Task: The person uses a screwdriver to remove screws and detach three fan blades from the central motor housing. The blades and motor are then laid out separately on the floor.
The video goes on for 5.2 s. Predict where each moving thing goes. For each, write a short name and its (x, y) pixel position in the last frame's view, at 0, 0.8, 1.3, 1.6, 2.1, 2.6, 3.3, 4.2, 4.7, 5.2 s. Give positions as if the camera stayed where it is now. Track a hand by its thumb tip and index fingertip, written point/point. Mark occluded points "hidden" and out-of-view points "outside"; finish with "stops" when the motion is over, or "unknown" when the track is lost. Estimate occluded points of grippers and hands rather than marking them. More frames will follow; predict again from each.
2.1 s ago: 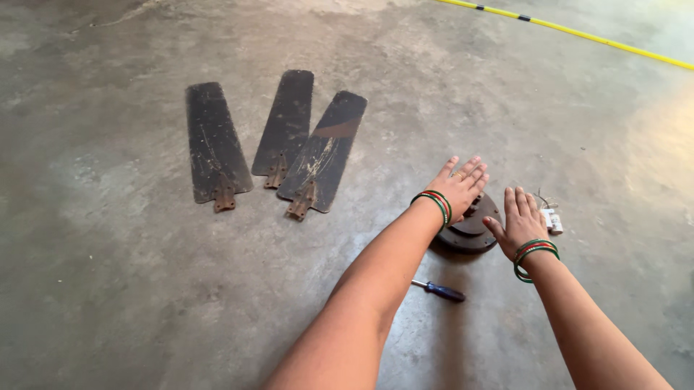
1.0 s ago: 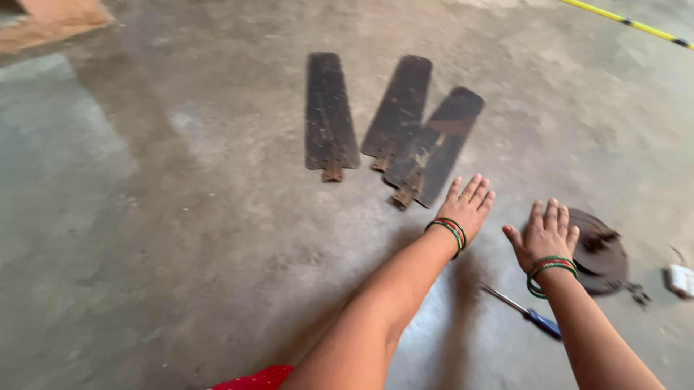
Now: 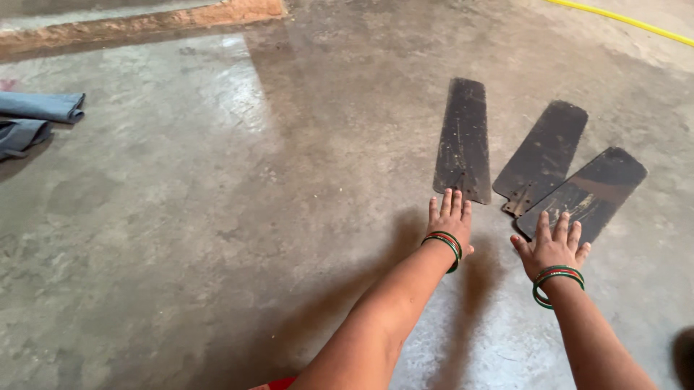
left hand: (471, 250)/(467, 199) (455, 247)/(465, 194) (453, 221)/(456, 187) (449, 229)/(452, 189) (456, 223)/(455, 193) (484, 238)/(508, 222) (484, 254)/(507, 236) (678, 381)/outside outside outside
right hand: (514, 237)/(545, 212) (482, 233)/(508, 199) (463, 214)/(479, 185) (459, 219)/(467, 192) (460, 219)/(466, 193) (492, 238)/(520, 214) (515, 262)/(536, 237) outside outside outside

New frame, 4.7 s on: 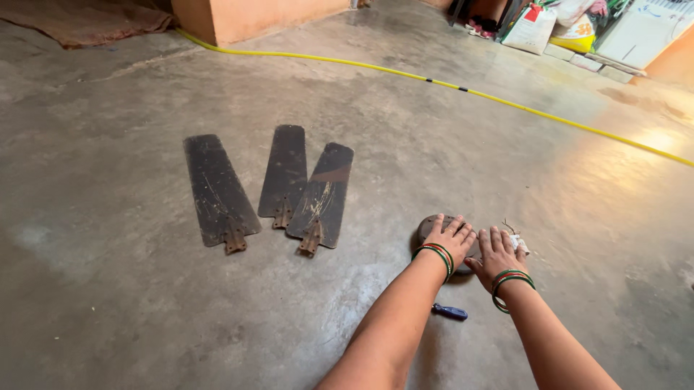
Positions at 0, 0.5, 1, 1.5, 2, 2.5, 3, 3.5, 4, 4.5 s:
left hand: (462, 259)/(473, 233) (481, 258)/(491, 233) (501, 253)/(515, 233) (504, 267)/(519, 241) (501, 258)/(510, 240) (499, 267)/(510, 247) (493, 269)/(511, 245) (479, 252)/(496, 221) (468, 251)/(488, 219) (458, 262)/(482, 226)
right hand: (466, 259)/(483, 229) (482, 259)/(503, 232) (504, 266)/(526, 241) (503, 270)/(521, 245) (512, 274)/(531, 252) (510, 276)/(529, 254) (508, 273)/(528, 253) (497, 257)/(516, 232) (495, 253)/(513, 229) (495, 260)/(514, 235)

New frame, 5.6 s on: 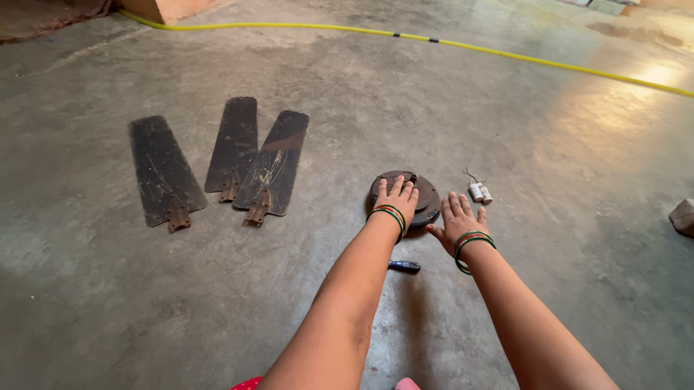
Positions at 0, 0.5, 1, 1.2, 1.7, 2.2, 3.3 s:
left hand: (400, 226)/(414, 188) (398, 174)/(406, 157) (376, 191)/(385, 175) (374, 197)/(383, 176) (385, 165)/(392, 147) (387, 209)/(397, 179) (387, 228)/(375, 187)
right hand: (426, 226)/(446, 197) (398, 199)/(414, 168) (388, 205)/(396, 177) (395, 193)/(395, 174) (419, 202)/(414, 200) (406, 201)/(410, 192) (390, 208)/(417, 193)

